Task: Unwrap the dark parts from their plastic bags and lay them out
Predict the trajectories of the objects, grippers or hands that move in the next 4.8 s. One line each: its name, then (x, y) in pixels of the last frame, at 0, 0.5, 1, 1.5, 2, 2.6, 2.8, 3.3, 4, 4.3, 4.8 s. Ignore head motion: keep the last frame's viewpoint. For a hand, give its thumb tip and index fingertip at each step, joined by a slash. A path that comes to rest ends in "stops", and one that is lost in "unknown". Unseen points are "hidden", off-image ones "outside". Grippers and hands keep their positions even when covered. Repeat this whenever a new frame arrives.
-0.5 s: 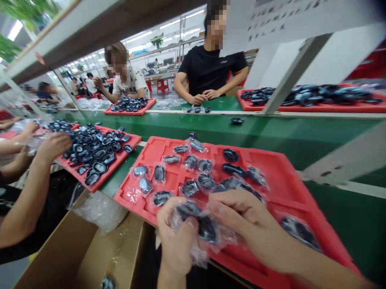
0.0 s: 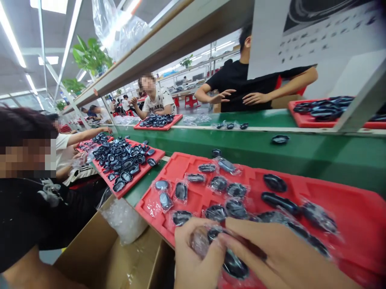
bunch of clear plastic bags: (200, 242) (204, 249) (206, 243) (199, 252) (192, 250) outside outside outside (224, 266) (205, 252) (203, 256)
dark oval plastic shell: (229, 255) hidden (270, 179) (353, 157) (353, 157) (353, 157) (353, 157) (353, 157) (353, 157) hidden hidden
dark oval plastic shell: (227, 166) (227, 166) (227, 166) (225, 167) (210, 204) (254, 285) (243, 278) (233, 263) (276, 240) (249, 156) hidden
dark oval plastic shell: (218, 185) (218, 185) (218, 185) (218, 185) (218, 185) (218, 185) (218, 185) (218, 185) (218, 185) (218, 185) (214, 178)
left hand: (217, 233)/(207, 223) (213, 242)/(206, 233) (198, 218)/(190, 225) (186, 221)/(190, 237) (192, 223)/(184, 209) (224, 261)/(210, 241) (220, 260)/(216, 248) (224, 254)/(223, 247) (196, 228)/(200, 249) (190, 223)/(182, 218) (192, 225)/(188, 240)

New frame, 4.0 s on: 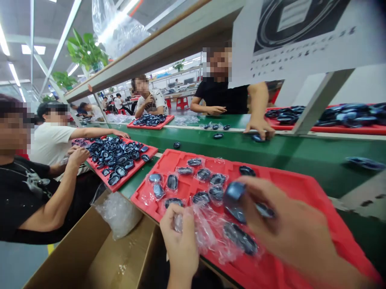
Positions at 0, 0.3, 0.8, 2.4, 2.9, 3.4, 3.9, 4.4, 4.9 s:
bunch of clear plastic bags: (202, 229) (188, 222) (187, 225) (202, 236) (199, 238) (187, 234) (209, 260) (223, 270) (209, 247)
dark oval plastic shell: (236, 201) (227, 149) hidden hidden hidden hidden hidden hidden hidden
dark oval plastic shell: (203, 174) (203, 174) (199, 168) (217, 223) (239, 150) hidden hidden hidden hidden
dark oval plastic shell: (258, 209) (258, 209) (258, 209) (258, 209) (258, 209) (260, 216) (234, 231) (224, 225) (205, 212)
left hand: (182, 204)/(185, 220) (178, 201)/(171, 199) (179, 202)/(175, 216) (203, 214)/(195, 230) (198, 212)/(184, 204) (194, 214)/(175, 224) (218, 234)/(208, 221) (215, 224)/(214, 226) (204, 214)/(200, 201)
right hand: (228, 189)/(221, 176) (234, 150)/(232, 148) (199, 169)/(200, 168) (224, 212)/(212, 203) (238, 151)/(234, 149) (250, 219)/(242, 202) (230, 211)/(226, 198) (227, 209)/(260, 237) (221, 208)/(232, 222)

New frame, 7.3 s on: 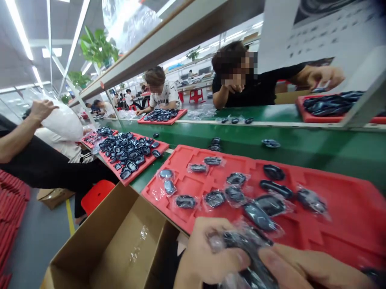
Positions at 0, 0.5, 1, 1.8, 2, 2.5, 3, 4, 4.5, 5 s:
bunch of clear plastic bags: (226, 261) (231, 272) (237, 285) (156, 226) (164, 232) (185, 250) outside outside outside (196, 257)
dark oval plastic shell: (249, 253) (250, 246) (252, 240) hidden hidden hidden hidden hidden hidden hidden
dark oval plastic shell: (169, 186) (169, 186) (169, 186) (167, 186) (174, 190) (244, 247) outside (275, 285) (258, 269) (250, 161)

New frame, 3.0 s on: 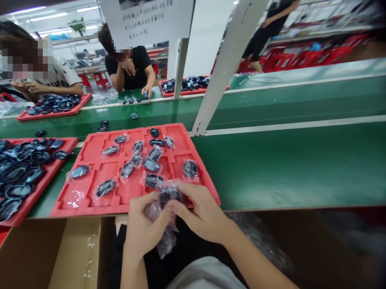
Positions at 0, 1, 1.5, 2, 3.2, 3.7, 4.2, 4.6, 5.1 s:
bunch of clear plastic bags: (163, 231) (157, 239) (136, 244) (114, 229) (111, 237) (122, 246) (121, 232) (122, 235) (106, 244)
dark oval plastic shell: (170, 195) (156, 201) (144, 202) (138, 130) hidden hidden hidden hidden hidden
dark oval plastic shell: (105, 188) (105, 188) (105, 188) (105, 188) (117, 192) (135, 206) (126, 191) (128, 186) (127, 192)
left hand: (171, 204)/(169, 206) (155, 199)/(156, 201) (139, 199)/(140, 212) (105, 197)/(105, 209) (107, 196)/(111, 200) (117, 207)/(118, 210) (117, 195)/(115, 210) (108, 197)/(118, 209) (99, 199)/(108, 208)
right hand: (168, 200)/(174, 206) (167, 184)/(178, 205) (148, 190)/(141, 192) (139, 123)/(145, 126) (115, 201)/(110, 190) unknown

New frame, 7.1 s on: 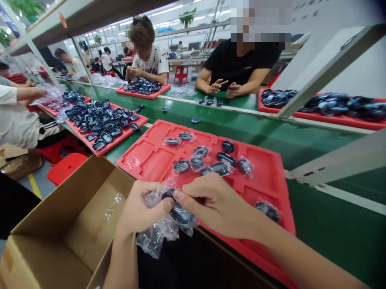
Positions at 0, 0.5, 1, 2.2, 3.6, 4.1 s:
bunch of clear plastic bags: (156, 233) (153, 230) (163, 216) (164, 200) (173, 213) (176, 217)
dark oval plastic shell: (179, 209) (170, 204) (175, 178) hidden hidden hidden
dark oval plastic shell: (172, 141) (172, 141) (172, 141) (171, 171) (182, 176) (191, 198)
small clear plastic bag: (172, 141) (172, 141) (172, 141) (171, 172) (181, 179) (191, 200)
left hand: (173, 197)/(164, 209) (161, 198)/(163, 199) (168, 182)/(156, 199) (174, 168)/(176, 171) (174, 175)/(176, 188) (188, 188)/(184, 192)
right hand: (174, 192)/(204, 208) (172, 173)/(194, 204) (183, 167)/(178, 171) (186, 162)/(185, 146) (194, 164)/(188, 173) (192, 184)/(179, 186)

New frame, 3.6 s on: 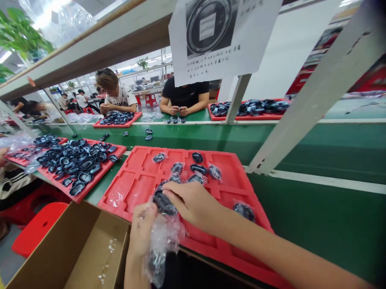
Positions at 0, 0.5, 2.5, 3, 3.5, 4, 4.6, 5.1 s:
bunch of clear plastic bags: (160, 249) (160, 254) outside hidden hidden hidden hidden hidden
dark oval plastic shell: (164, 201) (176, 223) hidden (284, 287) (211, 261) (163, 209) (204, 219) (199, 186)
small clear plastic bag: (164, 204) (176, 225) hidden (280, 285) (215, 271) (163, 209) (198, 219) (192, 212)
left hand: (152, 204)/(160, 216) (166, 214)/(164, 220) unknown
right hand: (165, 189)/(164, 198) (168, 210)/(157, 216) unknown

